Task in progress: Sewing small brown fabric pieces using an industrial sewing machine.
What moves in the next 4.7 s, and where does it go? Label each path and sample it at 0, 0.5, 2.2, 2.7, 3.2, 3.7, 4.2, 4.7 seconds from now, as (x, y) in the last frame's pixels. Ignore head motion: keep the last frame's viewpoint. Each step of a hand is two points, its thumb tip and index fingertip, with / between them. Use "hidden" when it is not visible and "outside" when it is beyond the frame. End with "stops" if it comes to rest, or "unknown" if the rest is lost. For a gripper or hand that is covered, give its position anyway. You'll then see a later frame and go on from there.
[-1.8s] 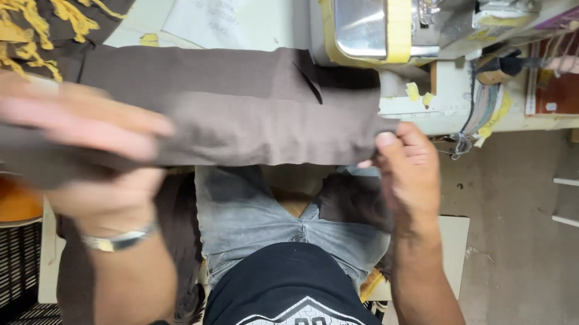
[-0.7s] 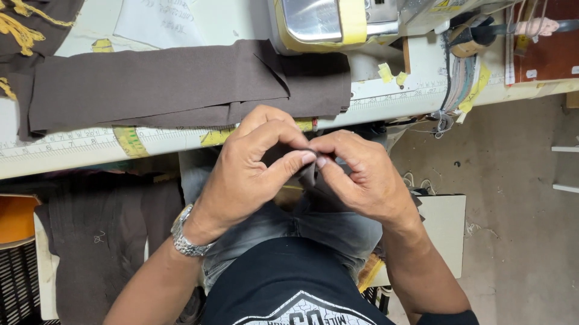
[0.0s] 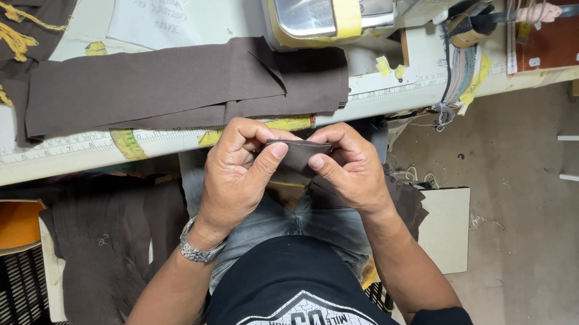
brown fabric strip: (294, 161) (277, 145) hidden (362, 193) (351, 189) stops
brown fabric strip: (185, 86) (185, 86) (185, 86) (185, 86) (185, 86) (167, 82) (211, 104) (299, 194)
left hand: (282, 145)/(276, 141) (280, 103)/(279, 106) outside (350, 187)/(356, 171) (366, 212)/(373, 188) (287, 219)/(287, 192) (26, 116)/(32, 67) (293, 175)/(299, 161)
right hand: (314, 157)/(313, 144) (316, 132)/(316, 133) (375, 65)/(387, 17) (374, 173)/(370, 169) (374, 143)/(374, 128) (284, 66)/(287, 64) (375, 99)/(378, 96) (326, 153)/(324, 150)

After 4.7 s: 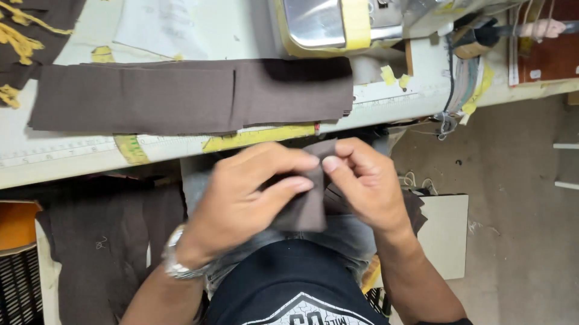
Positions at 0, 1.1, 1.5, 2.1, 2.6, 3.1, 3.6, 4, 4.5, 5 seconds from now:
brown fabric strip: (306, 203) (309, 172) (301, 173) (346, 67) (337, 43) (358, 20) outside (357, 216) (353, 200) (353, 200)
brown fabric strip: (194, 96) (194, 96) (194, 96) (194, 96) (194, 96) (194, 96) (194, 96) (194, 96) (194, 96) (216, 102)
left hand: (299, 183)/(305, 169) (292, 153)/(284, 154) (295, 159)/(290, 160) (387, 20)/(370, 12) outside (365, 29)/(372, 9) outside (366, 213)/(370, 197) (343, 127)/(345, 111) (329, 105)/(335, 106)
right hand: (330, 161)/(329, 158) (315, 197)/(313, 155) (310, 167)/(305, 154) (381, 65)/(378, 66) (390, 63)/(387, 25) (392, 52)/(382, 29) (369, 125)/(362, 105) (367, 196)/(356, 191) (406, 202)/(411, 189) (363, 111)/(357, 100)

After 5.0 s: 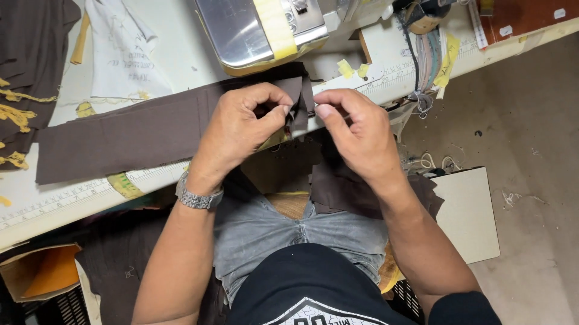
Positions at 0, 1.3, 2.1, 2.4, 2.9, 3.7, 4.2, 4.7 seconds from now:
brown fabric strip: (176, 128) (204, 176) (256, 188) (258, 172) (260, 113) (280, 47) outside (326, 123)
left hand: (286, 109)/(291, 108) (85, 197)/(94, 201) (266, 157)/(267, 149) (242, 145)/(241, 143) (264, 74)/(255, 78) outside outside unknown
right hand: (320, 107)/(313, 98) (298, 121)/(302, 130) (283, 168)/(273, 161) (282, 183)/(278, 138) (287, 104)/(291, 101) (317, 53)/(311, 15) (314, 48)/(303, 20) (343, 95)/(335, 73)

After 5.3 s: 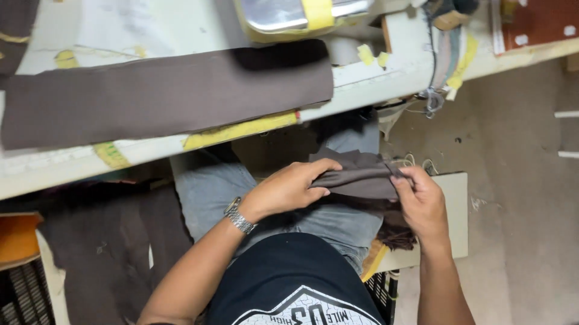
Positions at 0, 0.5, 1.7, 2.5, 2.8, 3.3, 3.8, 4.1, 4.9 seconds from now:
brown fabric strip: (357, 179) (342, 183) stops
brown fabric strip: (172, 95) (166, 94) (282, 146) (278, 172) (272, 158) (270, 160) (315, 66) (333, 37) outside
left hand: (326, 193)/(337, 171) (302, 79)/(304, 87) (256, 149)/(256, 139) (265, 147)/(266, 147) (248, 137)/(247, 139) (244, 145)/(245, 142) (337, 14)/(331, 6) outside outside
right hand: (394, 177)/(389, 173) (410, 160)/(410, 148) (288, 137)/(279, 134) (289, 165)/(282, 165) (279, 184)/(279, 133) (284, 150)/(284, 146) (342, 59)/(347, 52) (368, 52)/(358, 31) (357, 34)/outside

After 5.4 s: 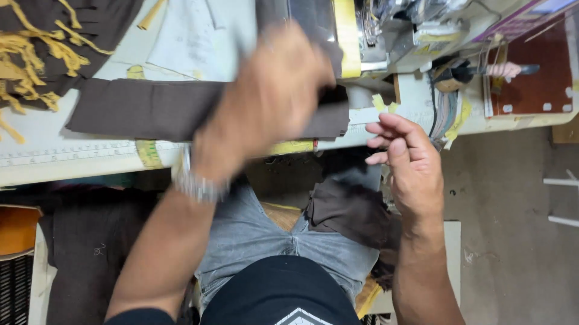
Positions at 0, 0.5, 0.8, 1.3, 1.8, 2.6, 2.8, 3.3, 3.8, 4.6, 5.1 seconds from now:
brown fabric strip: (327, 61) (359, 210) (344, 213) stops
brown fabric strip: (190, 108) (190, 108) (221, 112) (222, 114) (232, 119) (284, 186) (283, 184) (282, 184) (286, 176) (363, 71) (385, 37)
left hand: (319, 80)/(326, 79) (331, 203)/(336, 194) (328, 118)/(328, 116) (327, 119)/(333, 117) (244, 115)/(199, 82) (292, 172)/(297, 164) (296, 166)/(297, 168) (293, 168)/(294, 159) (276, 160)/(276, 156) (374, 36)/(360, 22) (359, 45)/(362, 32)
right hand: (392, 143)/(380, 119) (380, 223)/(384, 219) (410, 206)/(414, 195) (345, 121)/(336, 111) (277, 96)/(273, 102) (316, 149)/(309, 150) (306, 167)/(298, 160) (302, 175)/(291, 159) (299, 175)/(294, 169) (385, 81)/(376, 58) (382, 76)/(376, 51)

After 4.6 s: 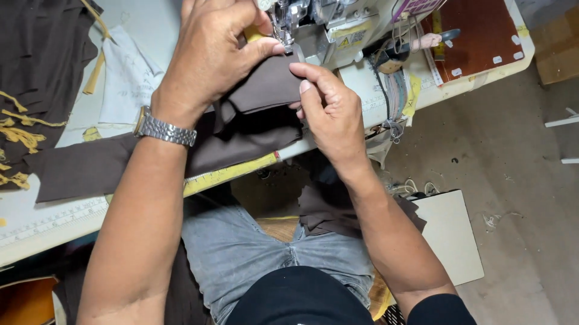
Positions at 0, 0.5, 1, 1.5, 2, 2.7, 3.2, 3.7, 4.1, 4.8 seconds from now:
brown fabric strip: (262, 86) (270, 53) (304, 148) (326, 210) stops
brown fabric strip: (190, 152) (190, 152) (190, 152) (190, 152) (172, 147) (238, 125) (288, 187) (289, 200) (282, 197) (282, 168)
left hand: (284, 46)/(265, 38) (265, 60)/(267, 47) unknown
right hand: (304, 85)/(292, 66) (302, 81)/(289, 60) (316, 123)/(315, 102) (345, 181)/(341, 178) (379, 182)/(381, 169) (332, 109)/(335, 105) (266, 166)/(264, 169) (262, 186)/(255, 186) (277, 203)/(260, 179) (296, 141)/(294, 143)

